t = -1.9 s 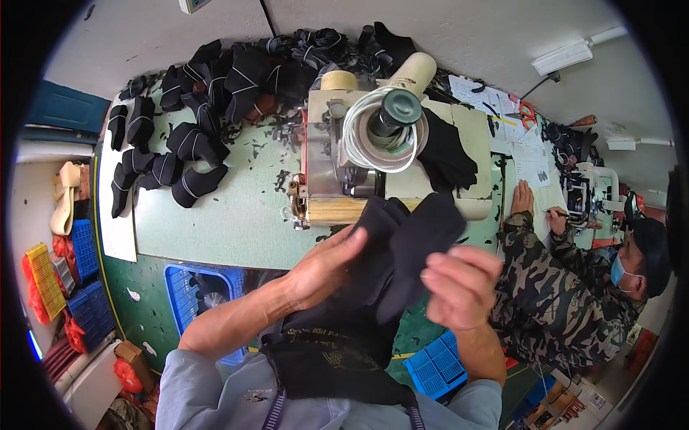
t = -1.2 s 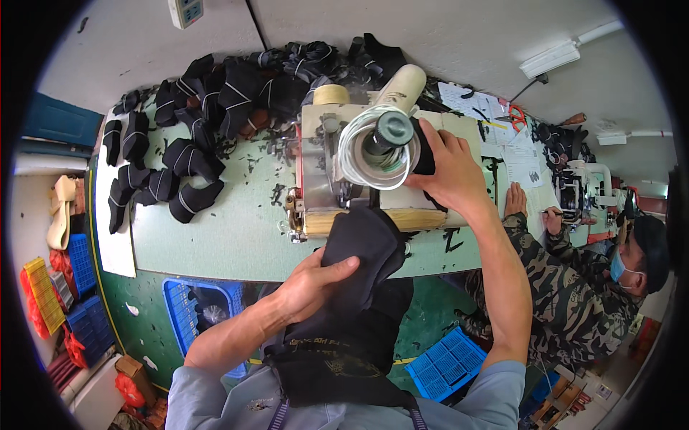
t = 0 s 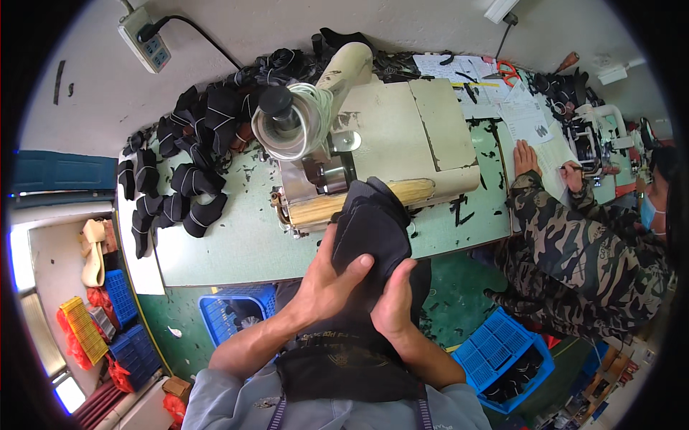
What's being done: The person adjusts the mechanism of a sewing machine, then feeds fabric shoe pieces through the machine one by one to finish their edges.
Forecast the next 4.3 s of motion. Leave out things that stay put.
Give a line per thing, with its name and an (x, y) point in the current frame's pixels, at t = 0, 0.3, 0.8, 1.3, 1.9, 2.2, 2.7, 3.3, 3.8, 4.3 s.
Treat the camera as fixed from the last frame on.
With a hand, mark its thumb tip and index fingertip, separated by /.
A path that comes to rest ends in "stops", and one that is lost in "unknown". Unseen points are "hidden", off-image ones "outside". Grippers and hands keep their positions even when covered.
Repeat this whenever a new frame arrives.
stack of black fabric shoe pieces: (371, 236) (329, 316) (331, 336) (312, 310) (297, 298) (247, 289) (272, 304) (236, 369) hidden hidden
bundle of black fabric shoe pieces: (205, 214) (205, 214) (205, 214) (205, 214) (205, 214) (205, 214) (205, 214) (205, 214) (207, 213) (267, 290)
left hand: (362, 255)/(348, 221) (322, 343)/(320, 281) (330, 360)/(325, 314) (310, 346)/(312, 295) (291, 319)/(298, 266) (231, 335)/(270, 299) (279, 319)/(262, 289) (235, 363)/(224, 359) (205, 235)/(197, 214) (258, 290)/(263, 277)
right hand: (420, 248)/(382, 221) (366, 318)/(358, 262) (348, 312)/(349, 296) (372, 261)/(376, 258) (357, 353)/(313, 302) (338, 276)/(342, 288) (267, 366)/(248, 315) (333, 279)/(327, 265) (319, 299)/(316, 282) (292, 273)/(286, 274)

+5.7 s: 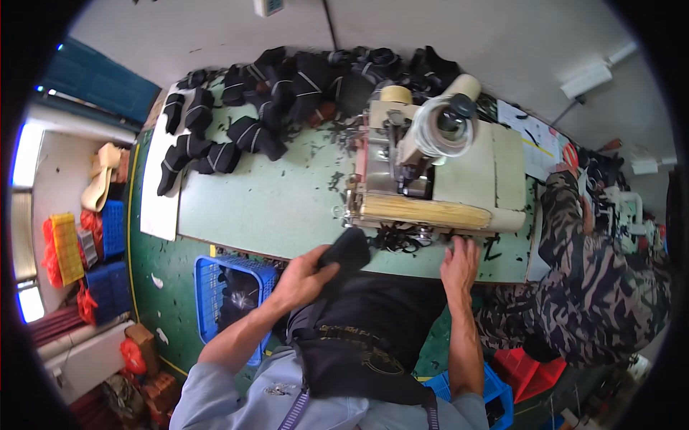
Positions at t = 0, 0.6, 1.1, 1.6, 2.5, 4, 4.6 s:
bundle of black fabric shoe pieces: (344, 254) (350, 262) (346, 265) (336, 263) (363, 232) (392, 217) (399, 221)
left hand: (336, 268)/(334, 248) (346, 287)/(339, 260) (342, 290)/(335, 272) (321, 262)/(321, 268) (365, 214)/(372, 190) (377, 189)/(371, 182) (376, 191)/(370, 182)
right hand: (448, 247)/(455, 242) (352, 266)/(359, 266) (346, 273)/(357, 273) (356, 266)/(355, 245) (362, 244)/(356, 230) (389, 232)/(399, 224) (394, 235)/(404, 229)

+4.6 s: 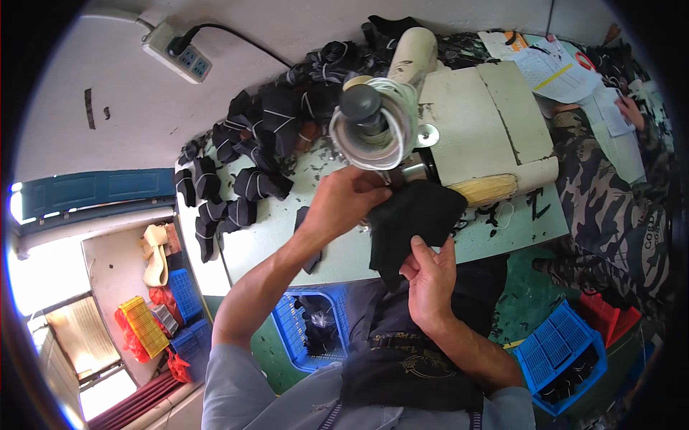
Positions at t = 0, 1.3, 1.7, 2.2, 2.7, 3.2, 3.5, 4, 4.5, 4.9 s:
bundle of black fabric shoe pieces: (411, 224) (375, 221) (375, 229) (380, 228) (379, 301) (424, 329) (425, 338) (429, 310) (389, 253) (384, 236)
black fabric shoe piece: hidden hidden (435, 198) (476, 208) (440, 240) (448, 322) (456, 326) (538, 182) (515, 140) (515, 140)
left hand: (383, 197)/(374, 188) (378, 192)/(373, 191) (380, 206)/(382, 197) (374, 207)/(374, 203) (391, 282)/(392, 262) (451, 305)/(453, 282) (455, 308)/(457, 294) (427, 282)/(421, 283) (383, 237)/(384, 229) (378, 211)/(376, 207)
right hand: (414, 238)/(428, 223) (444, 194)/(441, 166) (469, 201)/(456, 184) (493, 230)/(489, 235) (480, 248)/(469, 237) (473, 294)/(473, 280) (481, 296)/(482, 288) (544, 189)/(544, 185) (462, 222)/(464, 215) (461, 213)/(461, 185)

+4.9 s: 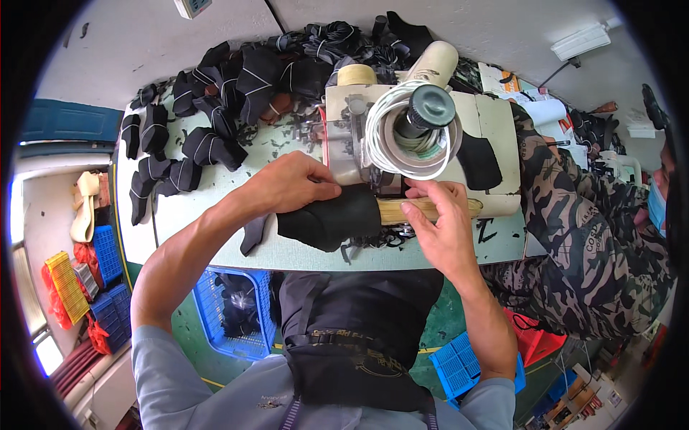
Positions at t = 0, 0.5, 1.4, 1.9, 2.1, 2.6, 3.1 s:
black fabric shoe piece: hidden (452, 187) (463, 160) hidden hidden hidden hidden
left hand: (332, 192)/(328, 190) (344, 196)/(351, 190) (340, 197)/(333, 193) (339, 183)/(335, 184) (312, 163)/(307, 172) (301, 143)/(305, 149) (303, 135)/(309, 129)
right hand: (408, 208)/(413, 184) (451, 191)/(456, 167) (439, 203)/(442, 187) (461, 192)/(466, 172) (458, 186)/(460, 180) (389, 230)/(393, 231) (386, 227)/(399, 216)

